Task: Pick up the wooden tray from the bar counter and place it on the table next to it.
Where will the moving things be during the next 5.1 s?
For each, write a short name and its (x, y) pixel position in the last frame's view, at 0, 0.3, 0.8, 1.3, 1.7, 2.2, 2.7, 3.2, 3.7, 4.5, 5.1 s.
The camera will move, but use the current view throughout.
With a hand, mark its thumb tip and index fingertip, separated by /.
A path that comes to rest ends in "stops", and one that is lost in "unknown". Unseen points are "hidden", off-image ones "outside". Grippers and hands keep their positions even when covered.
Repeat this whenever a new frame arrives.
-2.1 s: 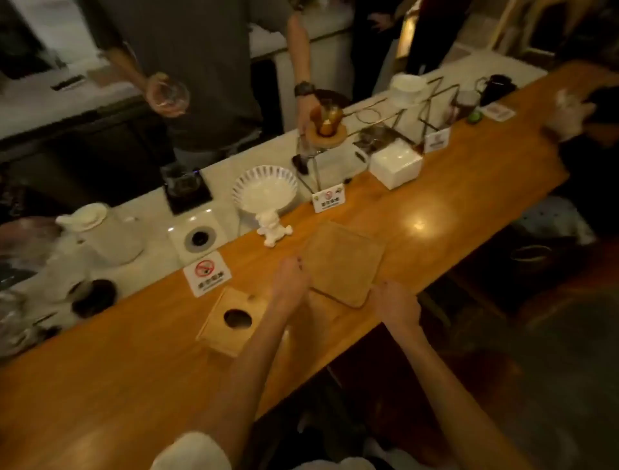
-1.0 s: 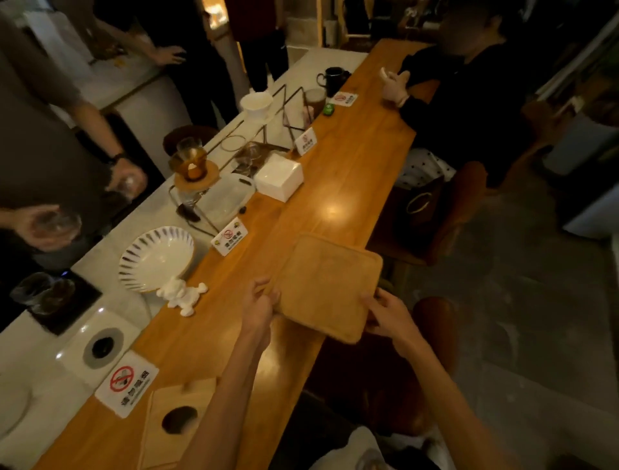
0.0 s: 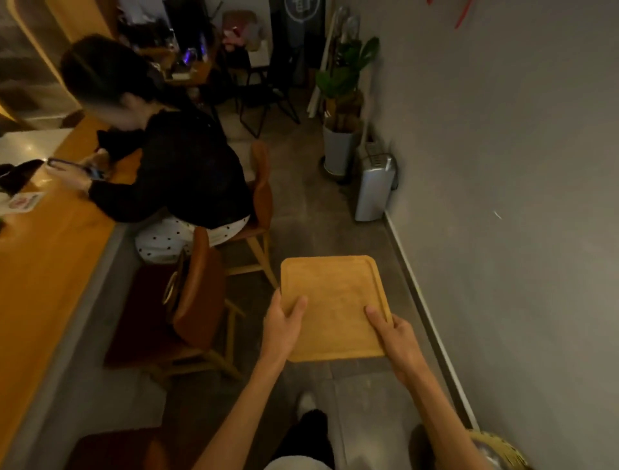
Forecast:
square wooden tray: (335, 308) (326, 229) (333, 149) (314, 86) (277, 74) (234, 46) (181, 49) (132, 62) (116, 79) (128, 107) (136, 115)
left hand: (306, 294)/(291, 284) (303, 218)/(294, 216) (318, 134)/(312, 137) (291, 83)/(286, 83) (258, 70)/(254, 67) (215, 41)/(206, 46) (177, 51)/(166, 56) (136, 64)/(130, 72) (127, 73)/(128, 79) (140, 103)/(146, 109) (147, 109)/(155, 115)
right hand: (366, 311)/(362, 319) (352, 222)/(351, 234) (352, 134)/(355, 131) (327, 80)/(331, 81) (294, 73)/(294, 74) (241, 43)/(240, 47) (183, 45)/(179, 48) (125, 55)/(119, 60) (103, 78)/(96, 83) (114, 102)/(105, 111) (120, 111)/(110, 121)

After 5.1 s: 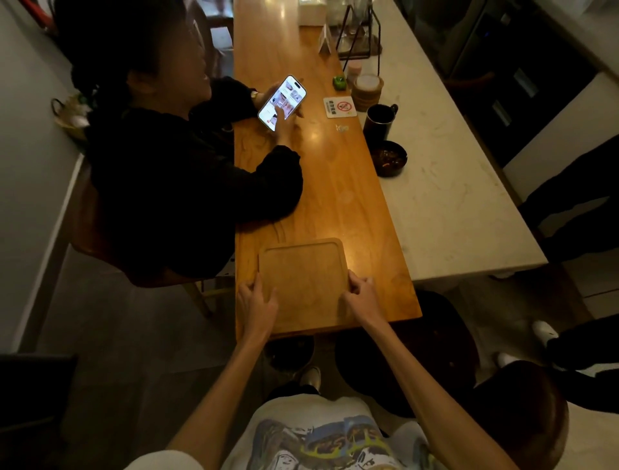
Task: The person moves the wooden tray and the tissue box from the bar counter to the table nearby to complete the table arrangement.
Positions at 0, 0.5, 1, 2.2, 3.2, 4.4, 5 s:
left hand: (275, 288)/(254, 272) (286, 340)/(272, 301) (277, 339)/(270, 304) (276, 336)/(270, 305) (281, 339)/(269, 309) (236, 357)/(236, 355) outside
right hand: (341, 291)/(352, 268) (340, 332)/(345, 294) (347, 332)/(344, 298) (347, 331)/(345, 300) (345, 336)/(345, 305) (333, 320)/(332, 327) outside

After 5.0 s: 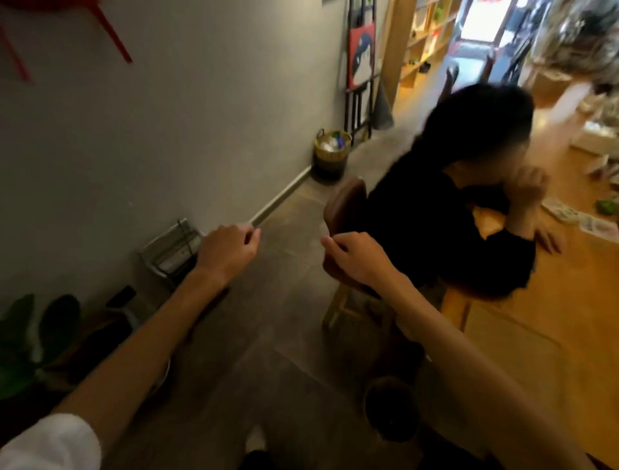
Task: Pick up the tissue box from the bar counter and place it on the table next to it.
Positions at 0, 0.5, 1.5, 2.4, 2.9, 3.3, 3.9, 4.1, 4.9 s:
wooden tissue box with oval opening: hidden (551, 86) (551, 86) (551, 86) (551, 86) (551, 86) (551, 86) (551, 85) (517, 62)
left hand: (259, 232)/(252, 243) (237, 71)/(237, 60) (364, 21)/(366, 20) (479, 43)/(484, 44) (529, 47)/(528, 52) (557, 56)/(558, 61) (559, 70)/(561, 77) (558, 70)/(561, 76) (531, 42)/(538, 56)
right hand: (321, 236)/(333, 264) (271, 78)/(281, 51) (383, 27)/(393, 26) (493, 51)/(496, 59) (537, 62)/(534, 70) (552, 68)/(553, 78) (551, 79)/(552, 87) (551, 77)/(552, 86) (511, 52)/(507, 60)

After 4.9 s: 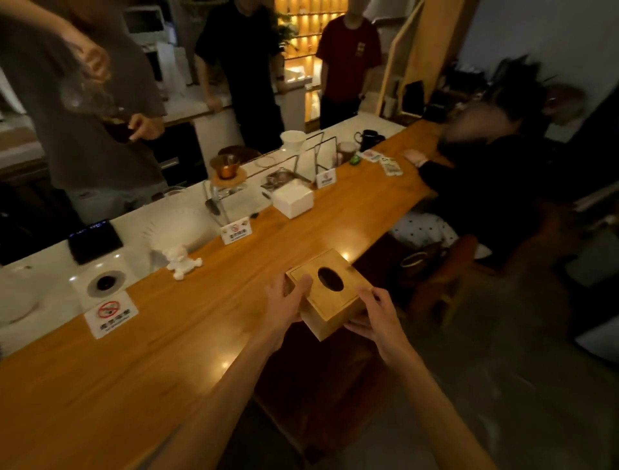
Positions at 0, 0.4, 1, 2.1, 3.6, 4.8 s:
wooden tissue box with oval opening: (329, 290) (494, 328) outside outside (539, 104) (460, 98)
left hand: (312, 273)/(298, 264) (477, 297)/(475, 291) outside/(606, 306) outside (551, 89)/(527, 101) (470, 88)/(464, 95)
right hand: (358, 287)/(359, 289) (556, 333)/(519, 329) outside outside (547, 95)/(535, 101) (455, 87)/(452, 93)

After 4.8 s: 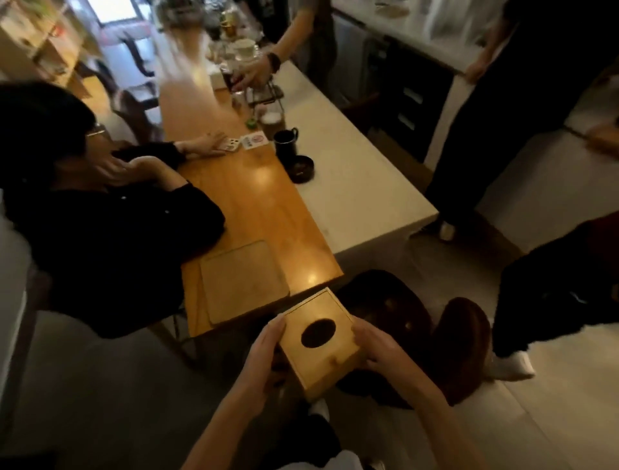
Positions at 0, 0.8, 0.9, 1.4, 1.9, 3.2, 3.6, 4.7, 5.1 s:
wooden tissue box with oval opening: (320, 341) (307, 240) (309, 245) (308, 250) stops
left hand: (283, 319)/(296, 317) (296, 252)/(284, 242) (298, 259)/(285, 247) (300, 263)/(280, 239) (302, 290)/(282, 252) (301, 294)/(289, 256) (300, 293)/(289, 256) (286, 266)/(269, 249) (291, 253)/(291, 255)
right hand: (356, 326)/(345, 316) (328, 232)/(322, 236) (328, 239)/(324, 241) (323, 255)/(327, 244) (335, 279)/(333, 266) (338, 277)/(335, 270) (339, 278)/(335, 269) (351, 241)/(345, 246) (337, 227)/(319, 248)

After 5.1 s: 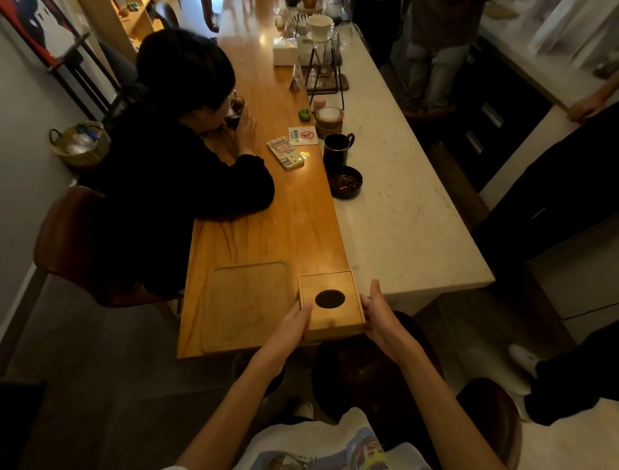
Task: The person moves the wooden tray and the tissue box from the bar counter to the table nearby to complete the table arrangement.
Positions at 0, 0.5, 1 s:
left hand: (310, 301)/(310, 297) (320, 312)/(301, 286) (325, 318)/(301, 288)
right hand: (372, 282)/(343, 294) (360, 286)/(344, 289) (359, 289)/(344, 290)

